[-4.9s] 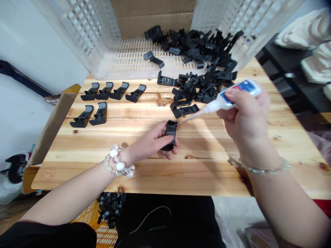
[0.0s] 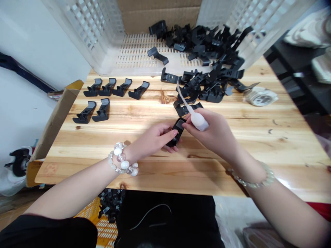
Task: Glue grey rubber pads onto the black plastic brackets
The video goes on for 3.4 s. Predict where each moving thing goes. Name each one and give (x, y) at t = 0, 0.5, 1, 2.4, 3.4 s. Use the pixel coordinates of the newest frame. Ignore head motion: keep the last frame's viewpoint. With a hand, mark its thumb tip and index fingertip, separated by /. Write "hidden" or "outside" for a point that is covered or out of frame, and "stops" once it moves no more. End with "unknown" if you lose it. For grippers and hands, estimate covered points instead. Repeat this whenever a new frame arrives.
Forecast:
white glue bottle with long nozzle: (199, 121) (200, 117) (203, 117) (208, 113) (206, 114)
black plastic bracket with grey pad: (176, 132) (177, 132) (172, 135) (165, 132) (120, 110)
left hand: (181, 131)/(180, 136) (181, 132)/(180, 135) (176, 126)/(177, 128) (174, 122)/(171, 126) (51, 140)/(58, 141)
right hand: (184, 124)/(188, 124) (183, 124)/(188, 123) (181, 125)/(189, 124) (188, 118)/(196, 119) (184, 121)/(194, 121)

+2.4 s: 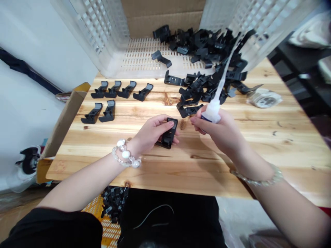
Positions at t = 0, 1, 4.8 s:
white glue bottle with long nozzle: (210, 114) (208, 116) (197, 124)
black plastic bracket with grey pad: (169, 133) (123, 112) (123, 112)
left hand: (177, 123)/(174, 127) (65, 138)/(71, 140) unknown
right hand: (191, 119)/(198, 120) (187, 122)/(197, 122) (177, 125)/(186, 126)

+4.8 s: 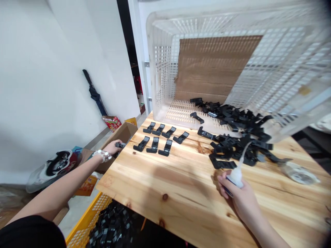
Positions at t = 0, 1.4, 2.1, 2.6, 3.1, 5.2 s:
white glue bottle with long nozzle: (235, 180) (235, 150) hidden hidden (266, 170) hidden
bunch of grey rubber pads: hidden (222, 168) (233, 178) (233, 182) (228, 181) (224, 173)
right hand: (216, 175)/(222, 178) (232, 142)/(225, 139) unknown

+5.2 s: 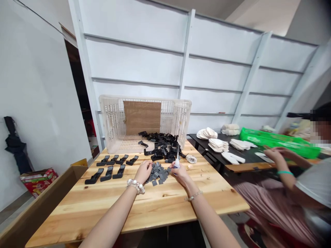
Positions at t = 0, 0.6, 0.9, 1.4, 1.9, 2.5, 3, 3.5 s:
white glue bottle with long nozzle: hidden (178, 163) (177, 163) (173, 157) (164, 131) (168, 130) (170, 131) (166, 131)
single grey rubber pad: hidden (170, 165) (168, 165) (163, 157) (157, 134) (162, 129) (164, 129) hidden
black plastic bracket: hidden hidden hidden hidden hidden hidden (158, 146) (151, 128)
left hand: (155, 164)/(154, 161) (155, 165)/(154, 163) (153, 164)/(153, 163) (163, 159)/(165, 155) (155, 138)/(154, 128) (158, 142)/(158, 145) (163, 153)/(163, 151) (152, 127)/(152, 126)

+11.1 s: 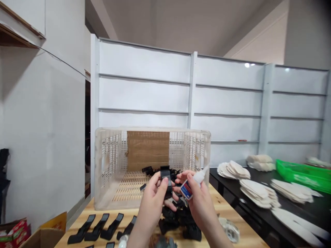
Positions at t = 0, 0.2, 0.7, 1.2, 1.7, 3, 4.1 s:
white glue bottle with long nozzle: (191, 185) (189, 184) (188, 186) (207, 173) (224, 174) (215, 177) (216, 177)
single grey rubber pad: (167, 181) (160, 172) (157, 178) (162, 180) (172, 193) (174, 208) (173, 206)
black plastic bracket: (165, 181) (160, 178) (155, 178) (161, 180) (172, 197) (172, 215) (171, 209)
left hand: (171, 176)/(172, 176) (164, 173)/(164, 175) (161, 174)/(162, 174) (166, 175)/(167, 177) (179, 188)/(177, 190) (179, 207)/(177, 191) (175, 208)/(177, 189)
right hand: (188, 173)/(184, 174) (188, 173)/(185, 177) (180, 183)/(184, 186) (201, 172)/(205, 173) (219, 168)/(225, 174) (208, 171)/(215, 171) (209, 171)/(216, 171)

